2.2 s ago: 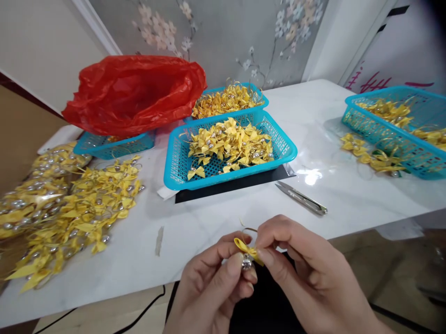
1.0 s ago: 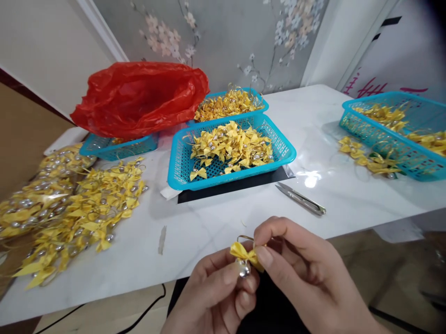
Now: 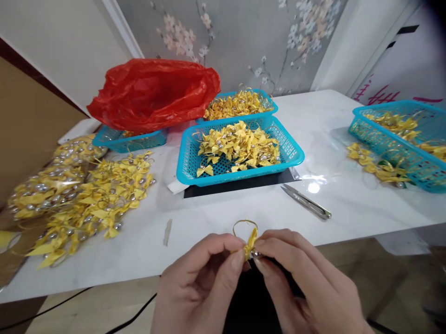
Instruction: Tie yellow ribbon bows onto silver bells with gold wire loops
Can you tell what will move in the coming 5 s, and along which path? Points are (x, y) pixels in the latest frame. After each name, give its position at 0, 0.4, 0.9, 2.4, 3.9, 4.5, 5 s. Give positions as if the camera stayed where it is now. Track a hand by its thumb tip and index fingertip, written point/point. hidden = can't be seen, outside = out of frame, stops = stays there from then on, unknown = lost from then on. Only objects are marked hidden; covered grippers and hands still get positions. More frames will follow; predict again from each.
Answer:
yellow ribbon bow with silver bell and gold loop: (251, 248) (252, 248) (249, 252) (247, 252) (242, 254) (253, 238) (240, 223)
left hand: (250, 251)/(247, 249) (252, 250)/(248, 252) (245, 246)/(247, 248) (253, 261)/(237, 223) (239, 259)/(233, 237) unknown
right hand: (266, 256)/(252, 249) (269, 256)/(252, 245) (264, 254)/(241, 240) (259, 249)/(253, 257) (252, 242)/(250, 257) (256, 233)/(252, 240) (315, 170)/(314, 173)

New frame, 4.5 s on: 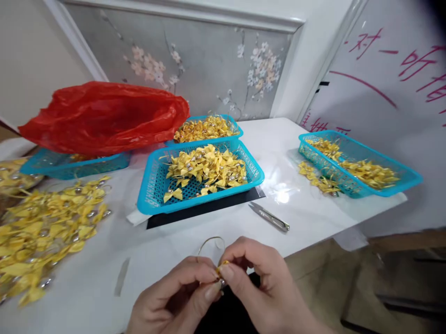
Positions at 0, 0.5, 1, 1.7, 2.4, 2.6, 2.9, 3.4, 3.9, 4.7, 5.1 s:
yellow ribbon bow with silver bell and gold loop: (220, 275) (210, 257) (203, 245) (213, 264) (162, 296) (152, 292) (141, 298) (145, 298) (166, 298) (174, 303) (180, 301)
sewing needle with yellow thread: hidden hidden hidden hidden hidden hidden (164, 302) (169, 294) hidden hidden hidden
right hand: (222, 268)/(219, 276) (279, 191)/(278, 194) (286, 186)/(289, 191) (289, 206)/(288, 207) (212, 287)/(200, 307) (204, 284)/(188, 307) (186, 296)/(164, 306) (187, 299)/(165, 316) (200, 284)/(185, 307) (218, 278)/(179, 308) (222, 271)/(188, 304)

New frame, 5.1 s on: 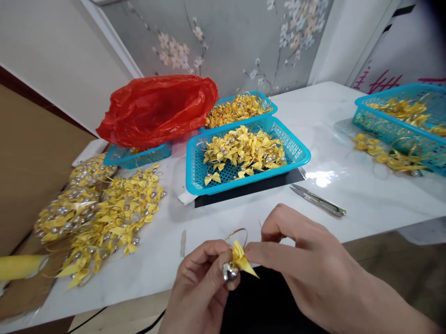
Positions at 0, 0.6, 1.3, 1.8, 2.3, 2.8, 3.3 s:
yellow ribbon bow with silver bell and gold loop: (238, 261) (240, 256) (242, 248) (249, 252) (246, 249) (250, 251) (248, 253)
left hand: (234, 251)/(231, 253) (226, 243)/(238, 249) (233, 244)/(236, 248) (251, 261)/(243, 254) (232, 254)/(237, 251) (241, 256)/(247, 250) (244, 256)/(249, 249)
right hand: (276, 241)/(246, 264) (272, 246)/(242, 264) (272, 238)/(249, 250) (274, 245)/(258, 259) (268, 247)/(249, 258) stops

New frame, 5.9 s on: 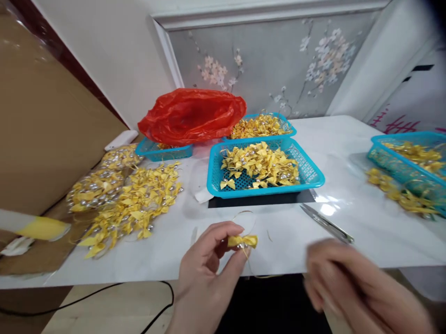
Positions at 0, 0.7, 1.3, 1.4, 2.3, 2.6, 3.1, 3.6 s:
yellow ribbon bow with silver bell and gold loop: (242, 243) (256, 253) (254, 244) (254, 245) (254, 246) (254, 245) (254, 246) (255, 249)
sewing needle with yellow thread: hidden (262, 268) (262, 257) (261, 255) (267, 249) (268, 248) (267, 249) (269, 251)
left hand: (241, 245)/(241, 232) (257, 251)/(259, 254) (251, 241)/(250, 242) (251, 243)/(252, 244) (250, 243)/(248, 241) (251, 243)/(249, 241) (249, 247)/(251, 243) (250, 247)/(249, 247)

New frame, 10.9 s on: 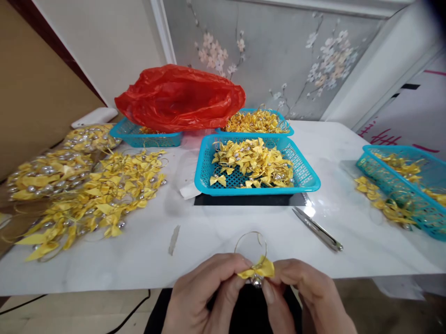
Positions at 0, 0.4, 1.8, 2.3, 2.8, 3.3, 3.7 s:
yellow ribbon bow with silver bell and gold loop: (256, 273) (249, 272) (232, 260) (237, 318) (239, 322) (240, 327) (242, 321)
sewing needle with yellow thread: hidden hidden (279, 257) (247, 279) (264, 248) (302, 220) (300, 229)
left hand: (240, 274)/(263, 272) (233, 269)/(248, 269) (220, 259)/(231, 254) unknown

